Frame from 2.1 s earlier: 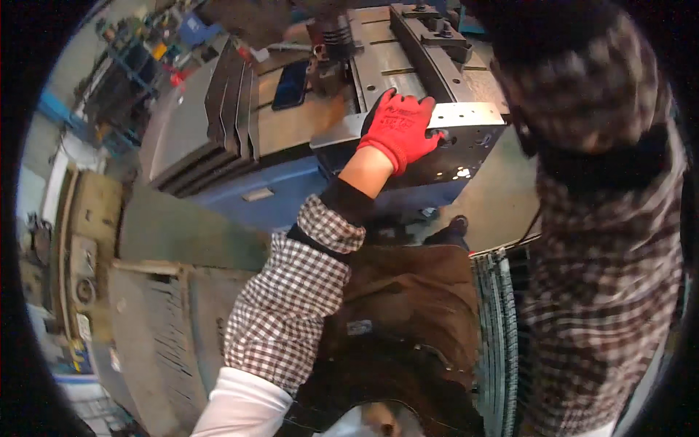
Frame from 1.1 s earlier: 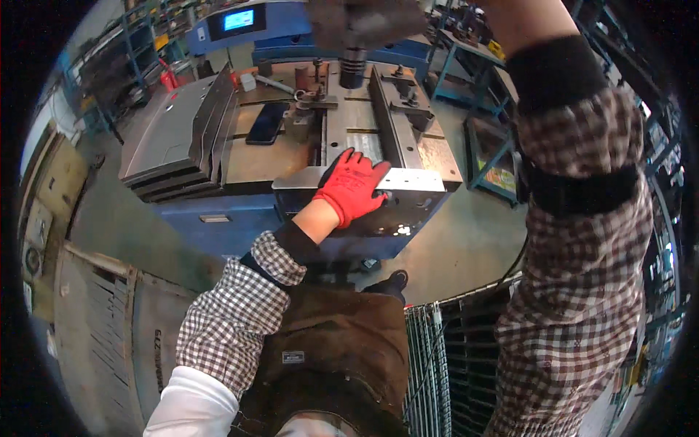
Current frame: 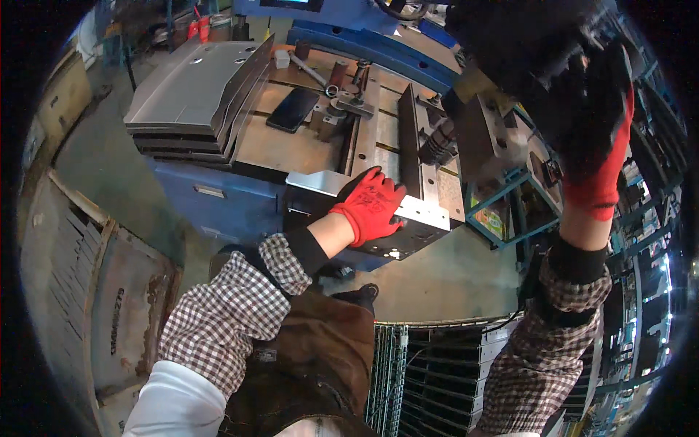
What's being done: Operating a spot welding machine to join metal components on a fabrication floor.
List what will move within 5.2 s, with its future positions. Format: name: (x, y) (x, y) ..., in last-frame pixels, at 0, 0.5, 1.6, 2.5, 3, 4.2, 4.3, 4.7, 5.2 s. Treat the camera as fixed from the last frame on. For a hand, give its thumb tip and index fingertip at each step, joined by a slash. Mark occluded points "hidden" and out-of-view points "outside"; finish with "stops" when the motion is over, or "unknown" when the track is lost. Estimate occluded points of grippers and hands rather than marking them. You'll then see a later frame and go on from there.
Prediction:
black tapping machine head with handle: (519, 60) (514, 86) (498, 103) (498, 107) (497, 108) (497, 110) (497, 109) (495, 109) (513, 107)
right hand: (572, 64)/(572, 31) (585, 128)/(588, 106) (595, 161)/(583, 132) (561, 143)/(575, 126) (539, 144)/(571, 134) (551, 153)/(567, 134) (551, 153)/(568, 134) (552, 157)/(565, 136) (535, 181)/(528, 171)

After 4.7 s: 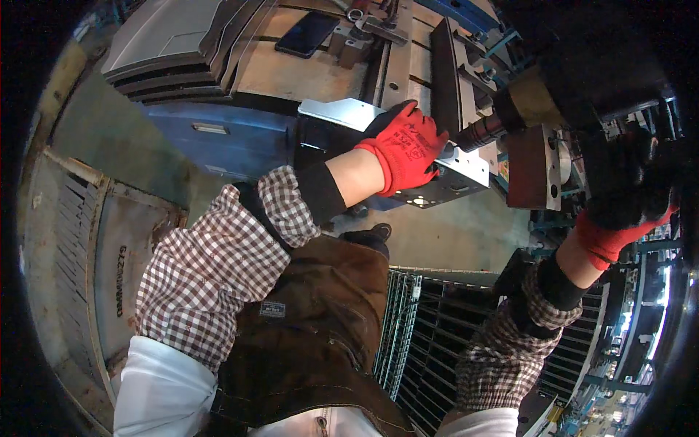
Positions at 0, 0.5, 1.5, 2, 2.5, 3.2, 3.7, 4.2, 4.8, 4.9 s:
black tapping machine head with handle: (579, 68) (582, 71) (582, 71) (582, 71) (582, 71) (585, 55) (584, 57) (583, 56) hidden hidden
right hand: (630, 149)/(644, 130) (587, 159)/(580, 144) (483, 143)/(486, 135) (484, 142)/(487, 132) (531, 167)/(529, 148) (648, 177)/(674, 164) (659, 186)/(668, 153) (656, 193)/(676, 158) unknown

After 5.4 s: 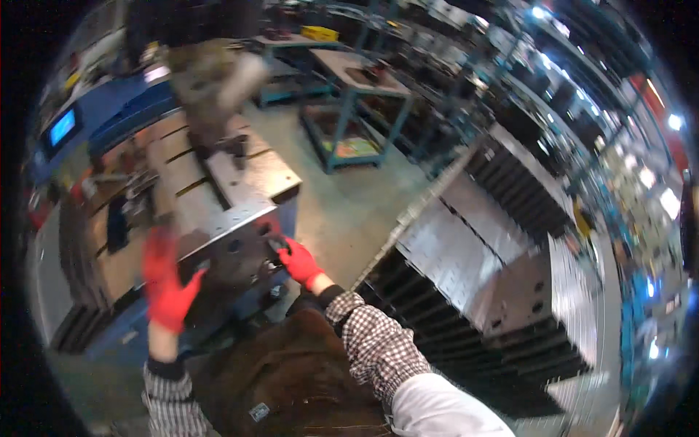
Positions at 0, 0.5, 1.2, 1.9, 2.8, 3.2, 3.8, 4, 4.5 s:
bent steel plate with holes: (224, 262) (226, 280) (179, 213) (175, 206) (174, 206) stops
black tapping machine head with handle: (197, 27) (197, 27) (197, 27) (197, 27) (222, 8) outside (233, 18) (233, 26) (236, 31)
left hand: (192, 272)/(173, 239) (182, 358)/(170, 340) (115, 265)/(121, 248) (208, 242)/(176, 190) (230, 227)/(204, 179) (238, 222)/(208, 177) (238, 219)/(212, 172) stops
right hand: (276, 248)/(283, 235) (282, 249)/(288, 255) (252, 169)/(246, 166) (239, 166)/(236, 163) outside outside outside (278, 16)/outside (267, 34)/(269, 1)

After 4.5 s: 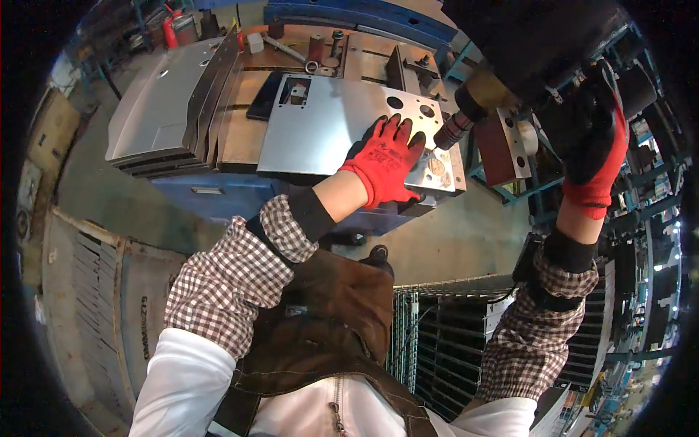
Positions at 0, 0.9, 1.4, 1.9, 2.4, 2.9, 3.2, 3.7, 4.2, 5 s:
black tapping machine head with handle: (526, 44) (530, 49) (537, 54) (532, 54) (532, 47) stops
right hand: (569, 93)/(585, 64) (598, 95)/(597, 62) (630, 106)/(616, 72) (624, 107)/(618, 78) (623, 118)/(617, 87) (621, 122)/(616, 82) (566, 162)/(572, 148) (451, 171)/(450, 160) (452, 170)/(453, 161) (448, 171)/(447, 164)

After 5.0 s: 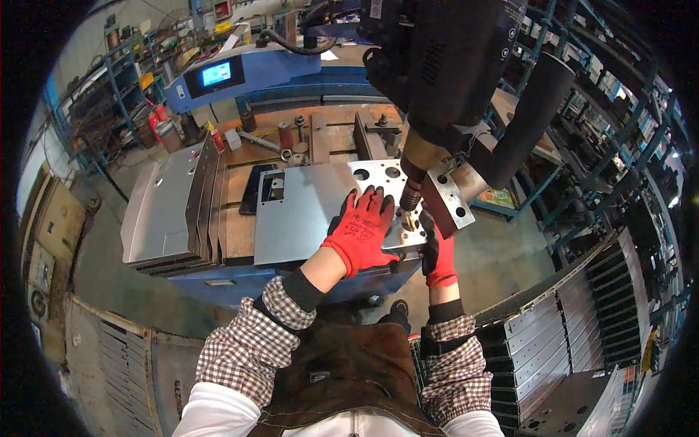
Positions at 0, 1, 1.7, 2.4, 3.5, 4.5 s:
black tapping machine head with handle: (453, 80) (453, 80) (456, 79) (457, 74) (457, 70) (463, 96)
right hand: (424, 218)/(423, 212) (539, 173)/(545, 139) (512, 117)/(529, 95) (526, 110)/(532, 94) (530, 101)/(526, 65) (525, 156)/(551, 105)

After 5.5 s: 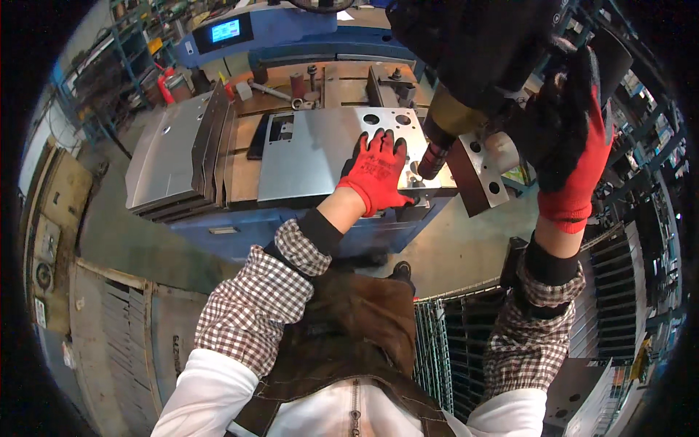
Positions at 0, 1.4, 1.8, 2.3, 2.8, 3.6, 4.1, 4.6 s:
black tapping machine head with handle: (486, 57) (493, 50) stops
right hand: (554, 94)/(570, 54) (555, 97)/(582, 60) (564, 100)/(583, 70) (444, 177)/(447, 161) (439, 179)/(437, 169) (440, 179)/(438, 168) (439, 181)/(441, 167) (481, 169)/(475, 155)

